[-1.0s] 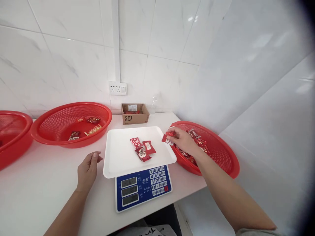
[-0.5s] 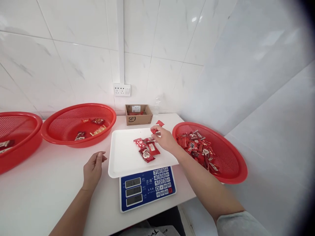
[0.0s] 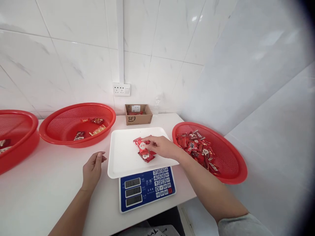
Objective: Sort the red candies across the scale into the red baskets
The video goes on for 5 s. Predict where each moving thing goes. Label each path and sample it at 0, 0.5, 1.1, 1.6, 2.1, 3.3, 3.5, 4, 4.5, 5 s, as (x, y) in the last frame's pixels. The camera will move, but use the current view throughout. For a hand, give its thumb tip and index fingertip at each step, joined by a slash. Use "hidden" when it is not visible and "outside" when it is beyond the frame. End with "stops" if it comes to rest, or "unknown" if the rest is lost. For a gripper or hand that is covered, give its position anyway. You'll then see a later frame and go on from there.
dark red candy with round white label: (146, 156) (146, 156) (146, 156) (146, 156) (146, 156) (146, 156) (146, 156) (146, 156) (143, 150) (143, 152)
red candy with rectangular white label: (155, 148) (155, 148) (155, 148) (155, 148) (155, 148) (155, 148) (155, 147) (155, 144) (156, 142) (152, 147)
red candy with cartoon face: (143, 146) (141, 146) (166, 125) hidden hidden hidden hidden hidden hidden hidden
orange-red candy with yellow lettering: hidden hidden hidden hidden hidden (157, 139) (139, 153) (130, 154) stops
right hand: (146, 145)/(142, 143) (139, 153)/(138, 135) (163, 129)/(162, 124) (192, 162)/(186, 157) unknown

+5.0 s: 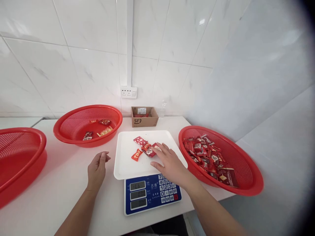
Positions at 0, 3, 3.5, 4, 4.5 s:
red plastic basket: (89, 125) outside outside stops
red plastic basket with sticker: (17, 161) (17, 161) (76, 143) (79, 137) (83, 136)
left hand: (104, 154)/(108, 154) (39, 139)/(21, 140) (59, 141)/(51, 134) (98, 155)/(102, 150) (141, 156)/(144, 152)

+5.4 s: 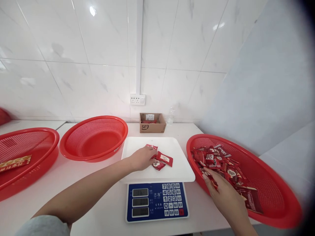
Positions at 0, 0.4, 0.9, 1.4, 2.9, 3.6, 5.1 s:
dark red candy with round white label: (157, 164) (157, 164) (157, 164) (157, 162) (111, 140) stops
red candy with rectangular white label: (165, 159) (165, 159) (165, 159) (165, 159) (168, 160) (107, 135) hidden
orange-red candy with yellow lettering: (149, 155) (139, 143) (125, 139) (107, 133) stops
left hand: (156, 160)/(157, 159) (136, 145)/(140, 142) (134, 146)/(136, 143) (154, 165)/(158, 163) (169, 164)/(167, 159) (115, 135)/(111, 137) unknown
right hand: (206, 175)/(203, 170) (205, 175)/(203, 169) (205, 175)/(203, 170) (205, 175)/(203, 169) (205, 176)/(203, 170) (204, 178)/(202, 168) (211, 184)/(201, 180)

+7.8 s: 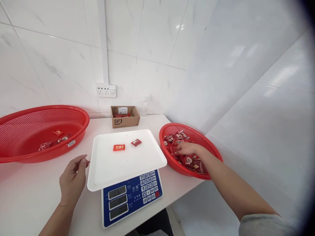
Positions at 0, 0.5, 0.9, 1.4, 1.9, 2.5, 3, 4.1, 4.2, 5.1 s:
large red snack packet with yellow picture: hidden hidden (171, 132) (142, 150) (138, 160) (132, 158) (138, 156) stops

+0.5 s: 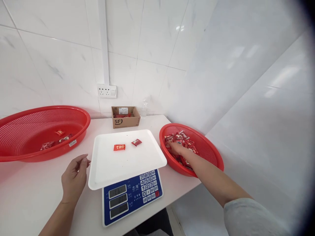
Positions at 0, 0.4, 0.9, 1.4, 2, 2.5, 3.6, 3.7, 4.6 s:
large red snack packet with yellow picture: hidden (171, 132) (143, 150) (138, 160) (132, 158) (138, 155) stops

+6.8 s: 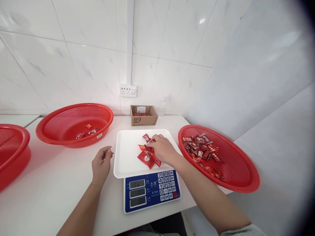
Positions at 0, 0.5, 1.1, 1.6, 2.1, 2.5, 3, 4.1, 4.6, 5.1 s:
red plastic basket: (11, 153) (11, 153) (11, 153) (11, 153) (11, 153) (11, 153) (11, 153) outside outside (34, 202)
orange-red candy with yellow lettering: (143, 147) (143, 147) (143, 147) (143, 147) (140, 146) (138, 145) stops
large red snack packet with yellow picture: (155, 157) (155, 157) (162, 152) (158, 146) (154, 141) (154, 143) (156, 148) (151, 150) stops
left hand: (109, 150)/(111, 148) (104, 147)/(103, 144) (170, 163)/(164, 144) (163, 157)/(161, 143) (158, 141)/(159, 135) (155, 141)/(156, 139) (164, 158)/(162, 142) (18, 146)/(44, 136) (61, 160)/(45, 160) (32, 147)/(17, 148)
right hand: (153, 148)/(145, 149) (200, 153)/(196, 147) (197, 159)/(194, 154) (196, 160)/(193, 155) (196, 159)/(194, 155) (196, 160)/(194, 155) (196, 160)/(193, 155) (195, 163)/(193, 155) stops

